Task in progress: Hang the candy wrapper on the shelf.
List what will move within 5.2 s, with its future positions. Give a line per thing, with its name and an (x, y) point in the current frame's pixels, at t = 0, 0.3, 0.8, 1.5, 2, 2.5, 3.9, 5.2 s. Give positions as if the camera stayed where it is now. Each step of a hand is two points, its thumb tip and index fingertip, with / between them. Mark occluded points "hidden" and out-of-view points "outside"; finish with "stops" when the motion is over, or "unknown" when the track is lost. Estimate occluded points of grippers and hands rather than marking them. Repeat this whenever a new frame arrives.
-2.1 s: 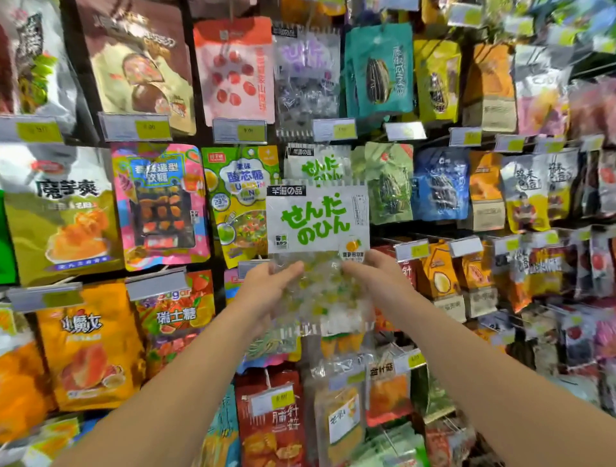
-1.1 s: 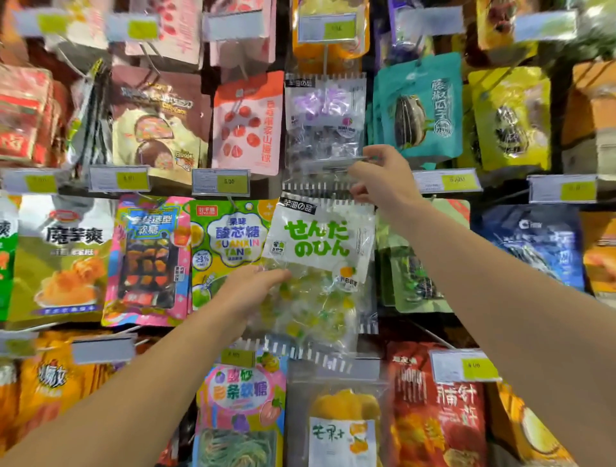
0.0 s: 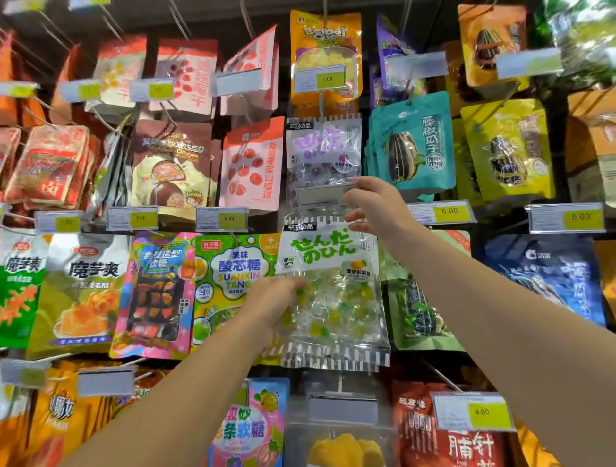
white and green candy bag: (330, 292) (330, 301) (330, 300) (324, 296) (299, 295) stops
plastic price tag holder with yellow label: (325, 194) (326, 194) (324, 201) (329, 213) stops
left hand: (307, 278)/(304, 285) (307, 284)/(304, 289) (311, 288)/(306, 296) (301, 308)/(286, 304) (226, 410)/(234, 373) outside unknown
right hand: (343, 200)/(347, 186) (341, 201)/(348, 184) (345, 211)/(349, 194) (331, 277)/(335, 260) (249, 421)/(264, 393) outside unknown

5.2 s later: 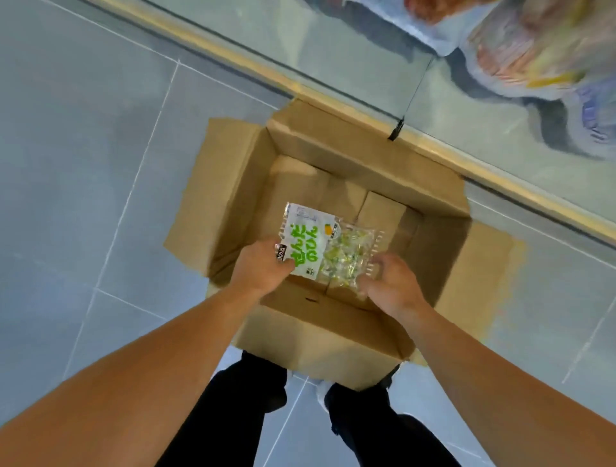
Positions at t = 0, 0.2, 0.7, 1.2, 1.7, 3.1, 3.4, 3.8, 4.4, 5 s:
white and green candy bag: (329, 248) (330, 246) (334, 253) (447, 294) hidden hidden hidden hidden hidden hidden
left hand: (294, 260)/(288, 254) (299, 249)/(287, 238) (292, 244)/(294, 246) (360, 257)/(323, 278) unknown
right hand: (357, 278)/(369, 257) (348, 274)/(369, 257) (365, 267)/(367, 266) (443, 357)/(469, 325) unknown

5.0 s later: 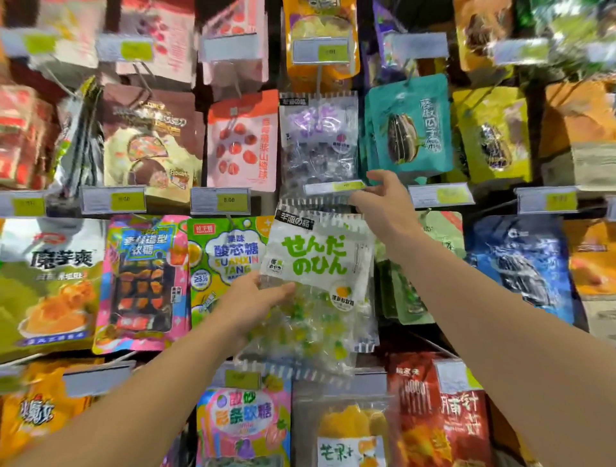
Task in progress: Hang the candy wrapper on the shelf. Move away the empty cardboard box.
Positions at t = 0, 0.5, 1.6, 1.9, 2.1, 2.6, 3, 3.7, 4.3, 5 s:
white and green candy bag: (310, 294) (343, 274) (311, 279) (301, 279) (306, 277) (311, 276) (300, 278) (202, 328) hidden hidden
left hand: (296, 281)/(291, 283) (323, 261)/(309, 267) (291, 324)/(276, 299) (300, 322)/(296, 272) (308, 325)/(306, 271) (314, 318)/(302, 270) (296, 317)/(288, 275) outside unknown
right hand: (349, 195)/(365, 173) (353, 188)/(356, 167) (318, 320)/(319, 266) (324, 318)/(331, 267) (326, 322)/(329, 269) (329, 321)/(329, 270) (325, 322)/(326, 278) outside unknown

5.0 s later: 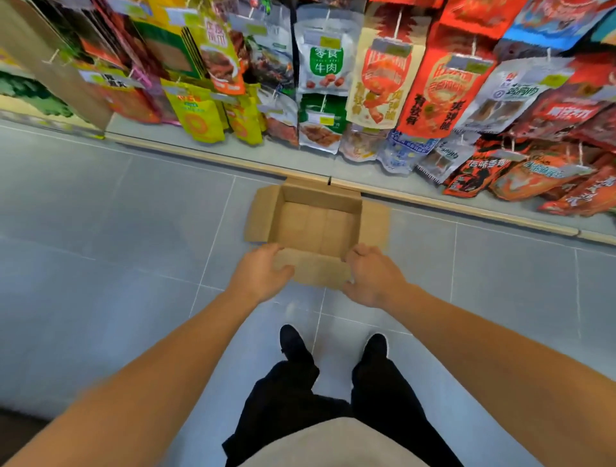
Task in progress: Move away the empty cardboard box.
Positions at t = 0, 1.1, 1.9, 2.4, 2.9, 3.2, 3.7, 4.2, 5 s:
open cardboard box: (316, 229) (316, 229) (326, 234) (370, 270) (387, 280) (401, 288) (412, 290) (452, 327) (522, 381)
left hand: (290, 267)/(282, 246) (247, 218)/(246, 212) (282, 236)/(284, 230) (320, 265)/(330, 255) (326, 266)/(347, 262) (362, 275)/(358, 269) (390, 268)/(375, 271) (446, 283)/(428, 284) (528, 338)/(503, 331)
right hand: (344, 280)/(346, 258) (285, 234)/(295, 229) (304, 257)/(300, 261) (340, 296)/(349, 305) (342, 308)/(347, 301) (365, 324)/(368, 333) (395, 329)/(391, 334) (427, 371)/(409, 358) (510, 417)/(485, 405)

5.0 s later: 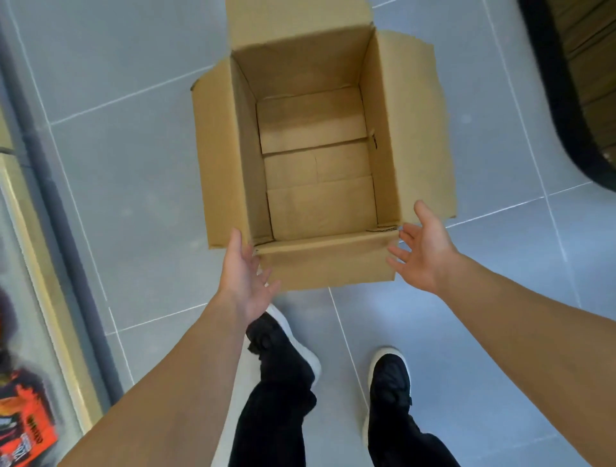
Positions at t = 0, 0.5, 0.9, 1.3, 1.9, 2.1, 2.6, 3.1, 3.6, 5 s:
open cardboard box: (316, 154) (309, 26) outside outside outside outside outside outside outside outside
left hand: (239, 229)/(253, 245) (222, 72)/(238, 111) outside outside outside outside outside outside outside outside
right hand: (411, 204)/(400, 227) (392, 70)/(388, 113) outside outside outside outside outside outside outside outside

